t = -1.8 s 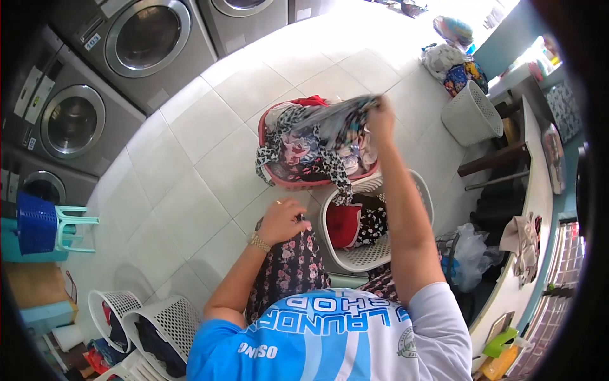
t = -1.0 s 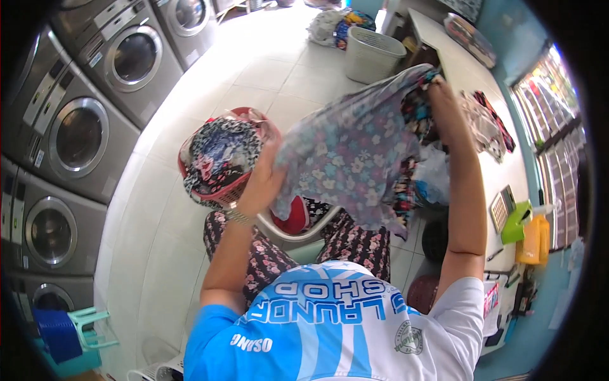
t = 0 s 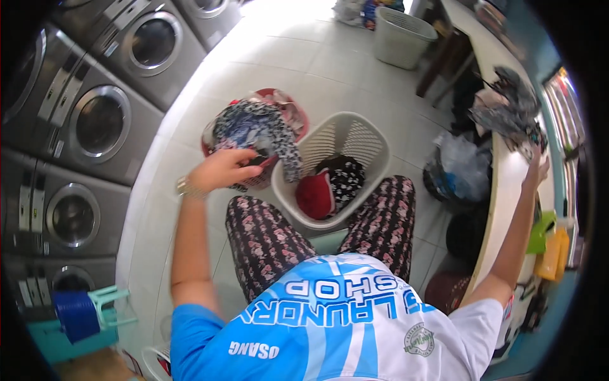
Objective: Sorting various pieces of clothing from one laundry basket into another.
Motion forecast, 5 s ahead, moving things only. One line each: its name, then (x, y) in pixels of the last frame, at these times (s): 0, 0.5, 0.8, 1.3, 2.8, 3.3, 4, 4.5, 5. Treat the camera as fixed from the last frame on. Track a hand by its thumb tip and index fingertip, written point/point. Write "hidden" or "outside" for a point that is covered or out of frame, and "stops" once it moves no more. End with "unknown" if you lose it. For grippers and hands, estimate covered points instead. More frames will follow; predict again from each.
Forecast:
blue and white patterned garment: (246, 130) (246, 130) (246, 130) (235, 128) (380, 211) (385, 190) (380, 195) (386, 185) (391, 166)
left hand: (259, 171)/(254, 159) (273, 156)/(261, 155) (240, 128)/(219, 133) (219, 119)/(217, 130) (354, 183)/(387, 190) (364, 197)/(375, 184) (365, 250)/(368, 189) (353, 155)/(353, 149) (331, 147)/(314, 136)
right hand: (536, 145)/(546, 157) (502, 164)/(515, 159) (505, 165)/(516, 164) (504, 164)/(511, 166) (391, 214)/(386, 198) (395, 194)/(390, 180) (393, 190)/(381, 182) (436, 153)/(426, 160) (462, 154)/(425, 152)

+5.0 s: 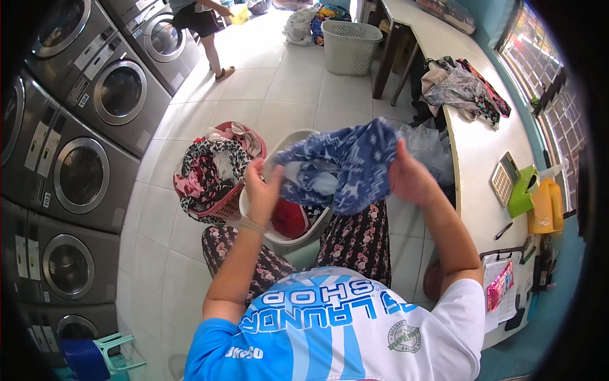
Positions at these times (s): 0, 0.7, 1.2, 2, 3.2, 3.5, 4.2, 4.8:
blue and white patterned garment: (336, 169) (346, 216) (324, 212) (318, 198) (312, 203) (339, 208) (296, 208) (331, 236)
left hand: (279, 164)/(263, 158) (303, 234)/(318, 214) (254, 202)/(249, 195) (245, 215)/(256, 210) (257, 219)/(252, 195) (259, 223)/(287, 207) (235, 191)/(245, 186) (330, 250)/(336, 235)
right hand: (401, 138)/(363, 147) (368, 185)/(364, 179) (391, 196)/(378, 204) (402, 155)/(391, 151) (377, 173)/(363, 177) (372, 162)/(358, 154) (355, 204)/(345, 190) (335, 217)/(326, 226)

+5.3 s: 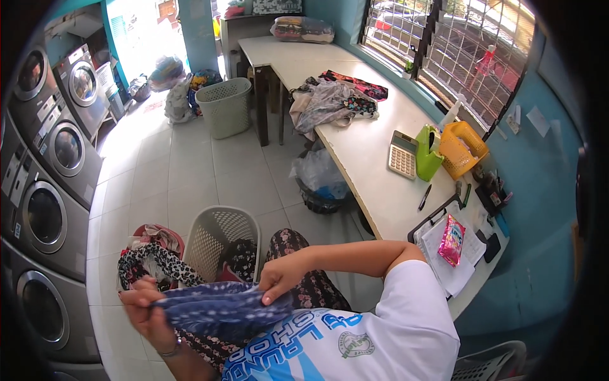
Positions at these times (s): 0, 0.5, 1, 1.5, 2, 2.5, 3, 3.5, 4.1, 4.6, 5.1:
blue and white patterned garment: (224, 308) (230, 292) (267, 239) (249, 252) (251, 262) (256, 260) (244, 274) stops
black garment with pink flowers: (143, 288) (143, 288) (143, 288) (143, 288) (143, 288) (152, 334) (136, 317) (182, 279) (209, 279) (215, 296) (218, 281)
left hand: (163, 306)/(146, 299) (169, 296)/(165, 288) (171, 316)/(161, 312) (177, 318)/(171, 317) (185, 355)/(188, 356) (153, 344)/(156, 346) (157, 335)/(138, 321) (153, 308)/(149, 305) (210, 304)/(203, 296) (171, 312)/(180, 307) (152, 326)/(151, 326)
right hand: (266, 303)/(280, 293) (257, 283)/(257, 280) (248, 196)/(248, 205) (244, 234)/(247, 236) (243, 253)/(243, 254) (253, 246)/(253, 243) (203, 306)/(189, 270) (201, 234)/(196, 229) (200, 236)/(174, 255) (223, 258)/(219, 257) (229, 244)/(235, 230)

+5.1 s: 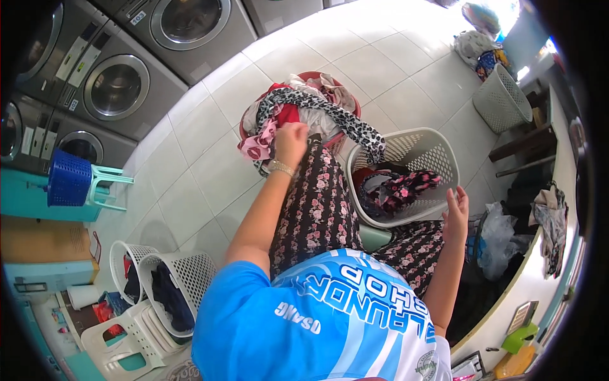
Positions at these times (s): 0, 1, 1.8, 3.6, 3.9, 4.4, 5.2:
pink garment with dark prints: (259, 143) (395, 209) (551, 233) (559, 237) stops
red garment: (286, 115) (286, 115) (278, 135) (436, 195) (402, 137) (386, 217) (385, 153)
plain blue-gray garment: hidden hidden hidden hidden (378, 118) (383, 173) (480, 199)
left hand: (306, 128)/(303, 126) (400, 229)/(400, 227) (264, 124)/(263, 118) (395, 165)/(400, 157) (392, 160)/(402, 146) (387, 182)/(405, 171) (377, 119)/(391, 108)
right hand: (451, 189)/(455, 186) (394, 224)/(390, 204) (560, 264)/(559, 253) (514, 229)/(478, 250) (443, 185)/(428, 176) (452, 185)/(462, 171) (521, 210)/(514, 194)

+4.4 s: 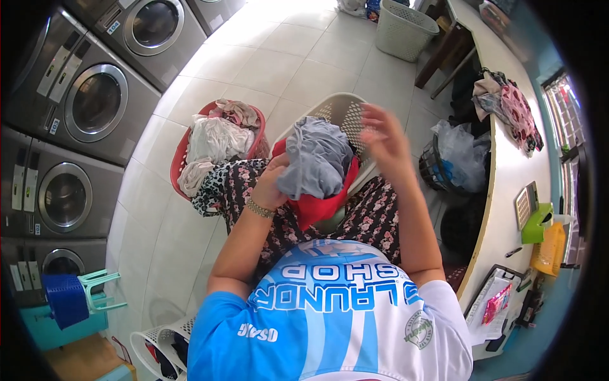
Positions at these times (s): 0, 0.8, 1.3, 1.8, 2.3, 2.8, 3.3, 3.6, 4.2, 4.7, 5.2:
red garment: (319, 198) (281, 144) (298, 154) (239, 196) (277, 185) (430, 131) (506, 108) stops
plain blue-gray garment: (315, 157) (421, 129) (419, 121) (355, 179) (319, 150) stops
leopard print garment: (215, 188) (215, 188) (215, 188) (215, 188) (215, 188) (215, 188) (215, 188) (215, 188) (215, 188) (290, 180) (269, 141)
pale pink garment: (195, 176) (195, 176) (195, 176) (195, 176) (195, 176) (195, 176) (195, 176) (195, 176) (270, 175) (375, 151) (363, 164)
left hand: (293, 169)/(305, 150) (243, 124)/(251, 106) (261, 125)/(276, 116) (168, 175)/(168, 158) (246, 183)/(252, 165) (268, 183)/(260, 145) (238, 159)/(234, 162) (230, 173)/(222, 170) (344, 239)/(350, 229) (241, 191)/(246, 174) (211, 156)/(232, 117)
right hand: (356, 135)/(361, 115) (454, 113)/(439, 103) (476, 119)/(456, 104) (372, 144)/(359, 145) (302, 186)/(318, 140) (487, 98)/(475, 92) (495, 142)/(488, 136) (436, 140)/(428, 131) (303, 159)/(287, 168) (356, 143)/(346, 142) (296, 196)/(289, 178)

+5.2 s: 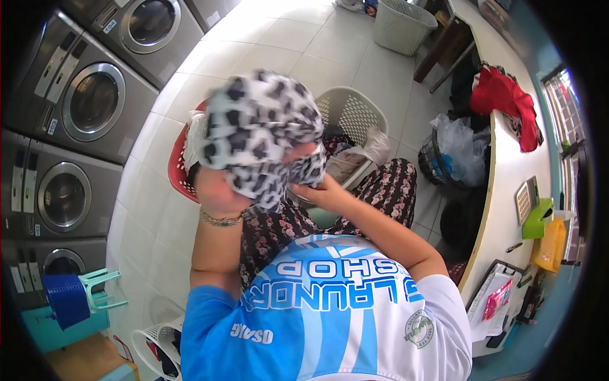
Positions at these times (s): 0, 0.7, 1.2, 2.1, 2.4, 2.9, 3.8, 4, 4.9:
leopard print garment: (262, 133) (302, 157) (286, 147) (286, 147) (286, 147) (286, 147) hidden hidden hidden
pale pink garment: (360, 157) (358, 158) (414, 114) (335, 148) (281, 170) (281, 170) hidden hidden hidden
white garment: (196, 136) (196, 136) (196, 136) (196, 136) (211, 133) (183, 119) (322, 160) (345, 154) (361, 142)
left hand: (203, 150)/(224, 110) (287, 159)/(279, 128) (357, 138)/(337, 98) (289, 146)/(291, 131) (217, 138)/(199, 137) (174, 98)/(166, 91) (229, 144)/(280, 122) (244, 148)/(283, 128) (345, 137)/(343, 124)
right hand: (292, 190)/(286, 171) (367, 150)/(371, 144) (447, 93)/(419, 76) (423, 111)/(418, 108) (381, 186)/(372, 170) (362, 188)/(352, 169) (388, 131)/(365, 128) (437, 135)/(418, 130) (373, 132)/(362, 123)

